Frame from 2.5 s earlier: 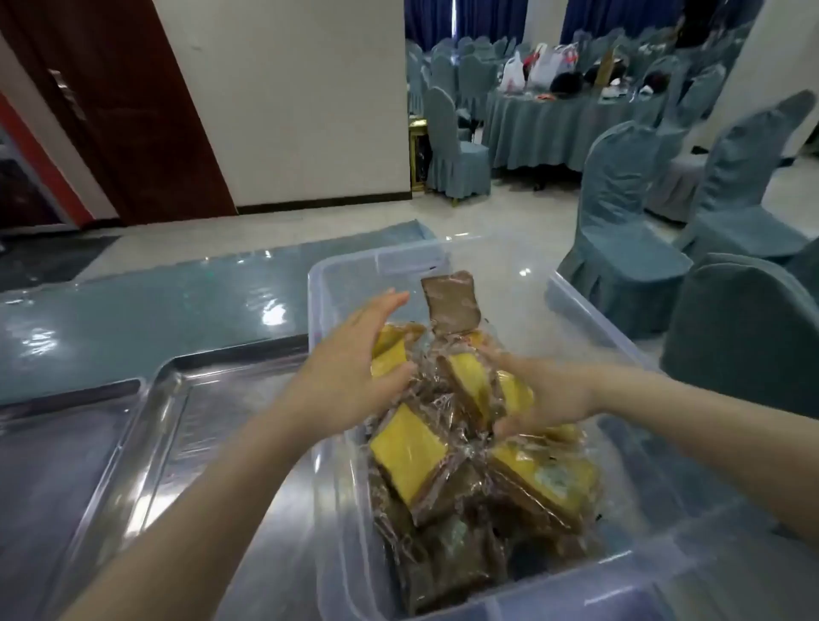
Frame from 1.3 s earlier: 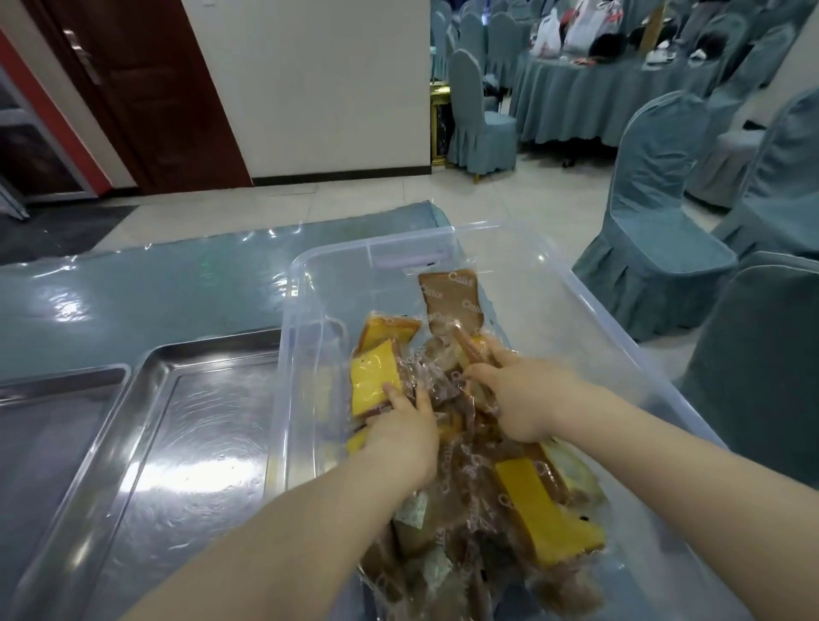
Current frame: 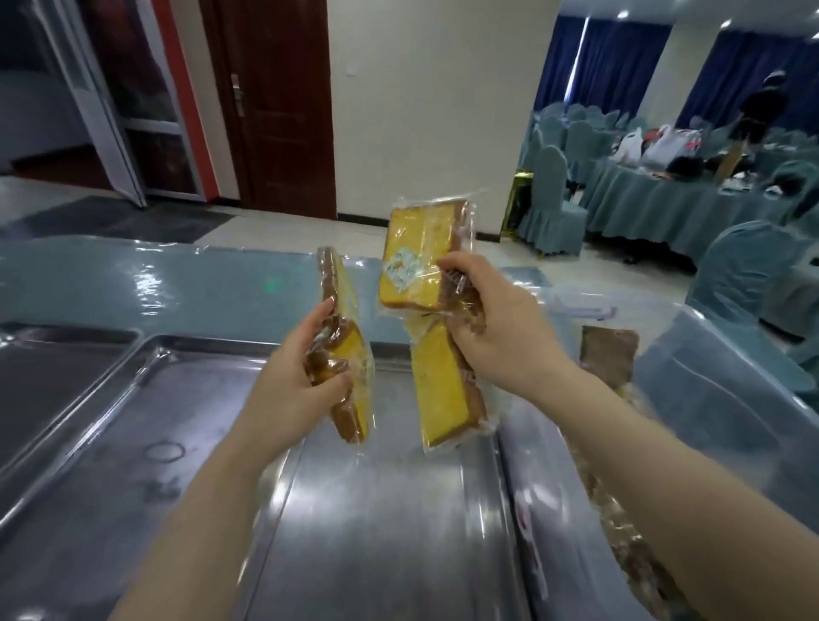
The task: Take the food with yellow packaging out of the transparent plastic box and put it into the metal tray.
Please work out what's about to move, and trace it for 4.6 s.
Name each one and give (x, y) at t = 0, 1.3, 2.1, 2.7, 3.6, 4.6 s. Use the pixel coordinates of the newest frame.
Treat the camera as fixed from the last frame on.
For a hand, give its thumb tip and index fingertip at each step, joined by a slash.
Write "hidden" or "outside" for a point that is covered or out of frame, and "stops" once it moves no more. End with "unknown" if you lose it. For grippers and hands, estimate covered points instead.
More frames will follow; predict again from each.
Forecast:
bunch of yellow cake packets: (346, 356) (321, 465) stops
bunch of yellow cake packets: (433, 314) (414, 533) stops
single yellow cake packet: (562, 370) (562, 370) (562, 370) (562, 370) (532, 380) (451, 308)
left hand: (351, 374)/(336, 298) (451, 433)/(435, 352) (623, 438)/(606, 355) (612, 434)/(585, 357) (577, 431)/(558, 359) (446, 343)/(424, 287)
right hand: (450, 319)/(437, 260) (513, 402)/(510, 351) (697, 547)/(650, 475) (691, 430)/(638, 381) (546, 368)/(536, 351) (469, 299)/(470, 279)

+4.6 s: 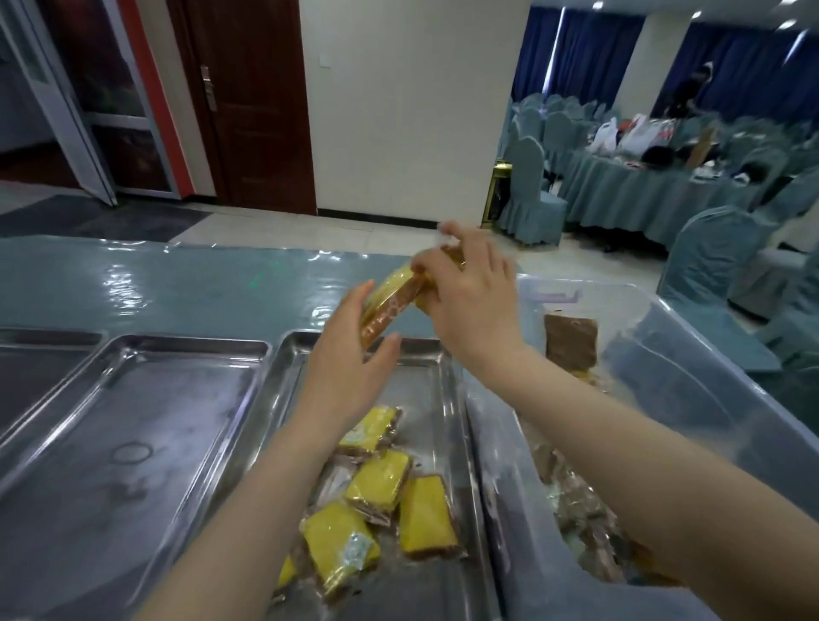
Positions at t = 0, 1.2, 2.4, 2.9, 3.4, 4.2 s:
single yellow cake packet: (399, 294) hidden (306, 479) stops
bunch of brown bread packets: (547, 416) (547, 416) (547, 416) (547, 416) (547, 416) (505, 390)
brown bread packets: (571, 342) (571, 342) (571, 342) (566, 366) (585, 346) (582, 348)
left hand: (399, 331)/(377, 275) (383, 389)/(376, 340) (538, 415)/(513, 349) (547, 415)/(520, 344) (596, 377)/(574, 327) (545, 387)/(537, 365)
right hand: (423, 287)/(423, 266) (498, 368)/(492, 341) (578, 488)/(522, 422) (597, 403)/(578, 367) (625, 364)/(633, 348) (631, 367)/(636, 351)

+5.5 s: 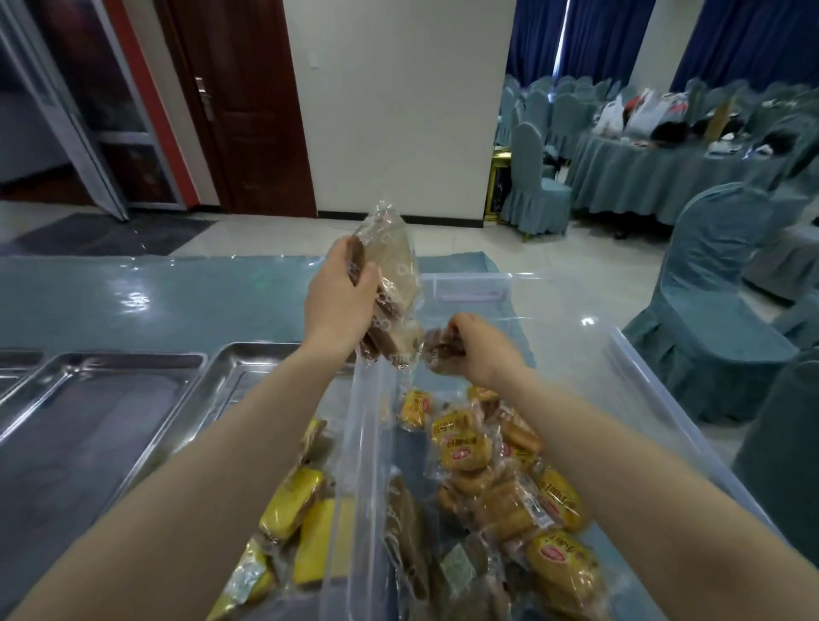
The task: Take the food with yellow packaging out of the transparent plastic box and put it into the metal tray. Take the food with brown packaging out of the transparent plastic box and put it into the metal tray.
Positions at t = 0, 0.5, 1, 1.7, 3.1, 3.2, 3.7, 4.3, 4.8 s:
bunch of brown bread packets: (388, 284) (220, 280) (39, 478) (21, 514) (11, 524) stops
brown bread packets: (443, 346) (311, 275) (93, 450) (78, 489) (46, 480) stops
brown bread packets with label: (448, 563) (448, 563) (448, 563) (448, 563) (448, 563) (448, 563) (438, 577) (426, 415) (412, 418)
left hand: (367, 261)/(369, 243) (118, 265)/(114, 240) outside outside (385, 417)/(370, 339) (403, 414)/(388, 339) (404, 421)/(389, 357) (394, 422)/(388, 357) (389, 424)/(385, 357)
right hand: (432, 369)/(452, 341) (304, 305)/(305, 279) outside/(7, 469) outside (469, 429)/(462, 386) (477, 440)/(469, 397) (462, 587)/(425, 502) (439, 429)/(466, 390) (409, 398)/(411, 379)

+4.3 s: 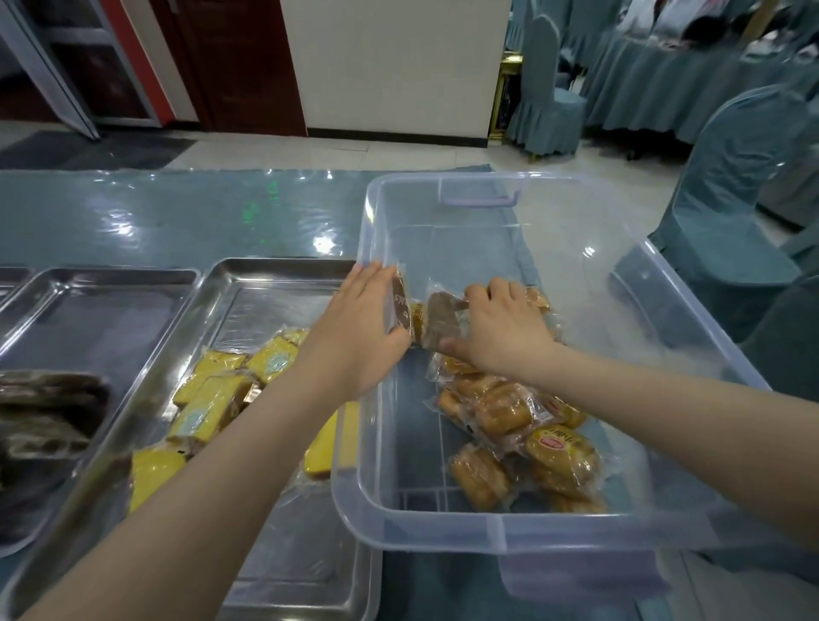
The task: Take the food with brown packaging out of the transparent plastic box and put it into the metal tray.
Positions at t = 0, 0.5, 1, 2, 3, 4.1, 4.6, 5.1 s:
brown bread packets with label: (431, 318) (416, 326) (426, 303) (115, 288) (71, 372) (78, 367) stops
bunch of orange bun packets: (464, 351) (464, 351) (464, 351) (464, 351) (464, 351) (464, 351) (464, 351) (453, 320)
bunch of orange bun packets: (537, 381) (537, 381) (537, 381) (537, 381) (537, 381) (537, 381) (549, 297) (526, 318)
left hand: (399, 320)/(392, 255) (394, 323)/(388, 255) (396, 320)/(391, 252) (49, 299)/(75, 295) outside (428, 246)/(436, 201) (518, 369)/(489, 306) (484, 380)/(472, 316)
right hand: (445, 333)/(472, 295) (412, 306)/(414, 289) (443, 286)/(437, 296) (84, 278)/(95, 231) (80, 323)/(89, 310) (533, 346)/(536, 286) (526, 338)/(526, 293) (505, 393)/(486, 319)

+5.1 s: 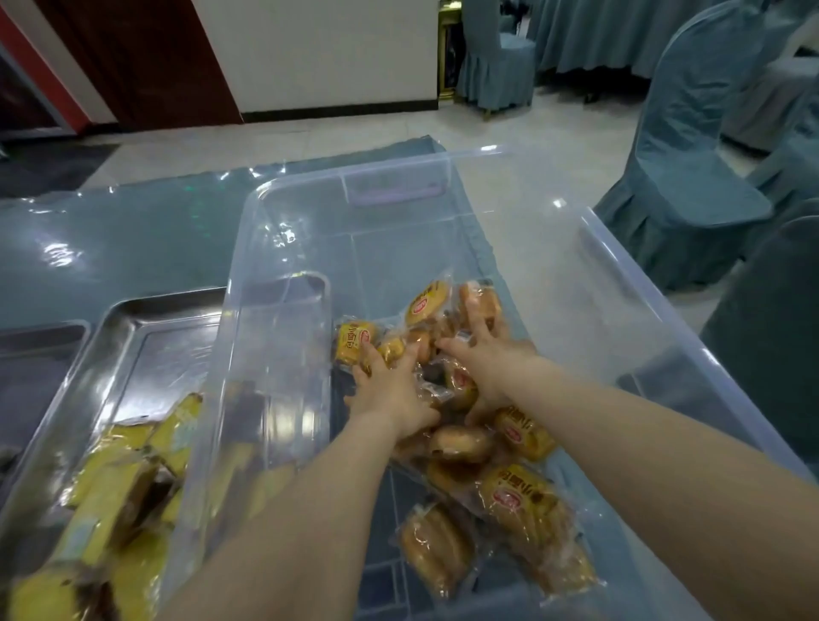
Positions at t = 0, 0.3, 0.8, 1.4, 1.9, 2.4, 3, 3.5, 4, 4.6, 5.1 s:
bunch of orange bun packets: (390, 352) (397, 349) (406, 319) (226, 198) outside outside outside outside outside outside hidden
bunch of orange bun packets: (463, 365) (466, 363) (472, 360) (418, 291) outside outside outside outside outside outside hidden
left hand: (439, 415)/(417, 336) (427, 403)/(408, 341) (411, 361)/(400, 322) (222, 218)/(157, 93) unknown
right hand: (466, 426)/(435, 336) (479, 389)/(434, 338) (475, 350)/(439, 326) (382, 282)/(341, 228) outside outside outside outside outside unknown

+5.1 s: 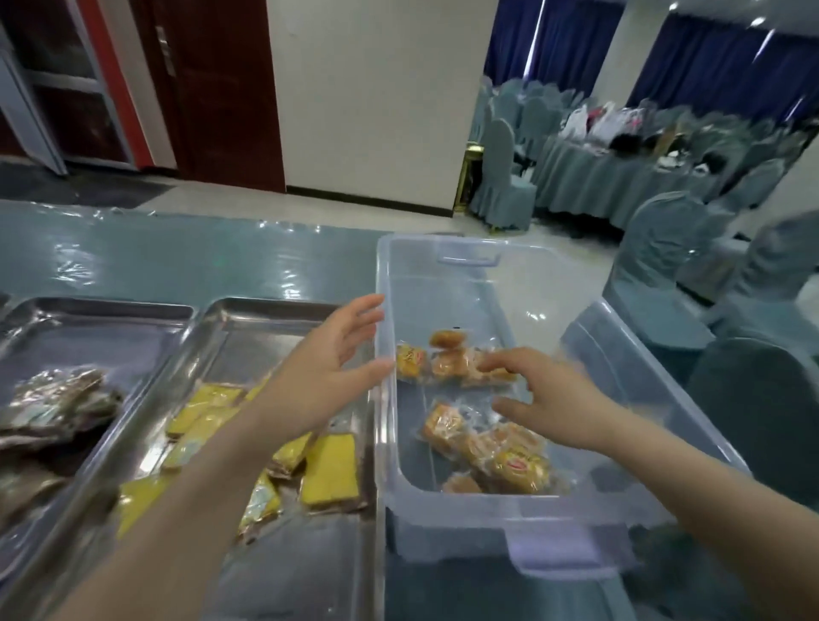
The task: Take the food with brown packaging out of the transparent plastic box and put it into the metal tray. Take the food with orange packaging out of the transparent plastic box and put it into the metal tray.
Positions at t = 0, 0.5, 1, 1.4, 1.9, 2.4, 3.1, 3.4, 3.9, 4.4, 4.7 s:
bunch of orange bun packets: (435, 359) (435, 359) (435, 359) (435, 359) (435, 359) (430, 355) (439, 335) (444, 264) (441, 259) (177, 307) outside
bunch of orange bun packets: (502, 458) (502, 458) (477, 418) (492, 389) (518, 343) (508, 352) (506, 348) (509, 315) (489, 312) (250, 315) outside
left hand: (395, 359)/(391, 292) (447, 371)/(428, 300) (443, 358)/(430, 297) (440, 367)/(434, 306) (471, 363)/(464, 301) (441, 415)/(458, 341) (429, 328)/(430, 328) (435, 257)/(444, 257) (416, 258)/(430, 250) (147, 301)/(152, 302) outside
right hand: (490, 399)/(477, 361) (473, 530)/(436, 429) (475, 456)/(444, 402) (486, 380)/(455, 359) (505, 333)/(475, 311) (500, 346)/(466, 332) (501, 344)/(472, 325) (495, 306)/(473, 266) (490, 304)/(478, 248) (281, 306)/(265, 234) outside

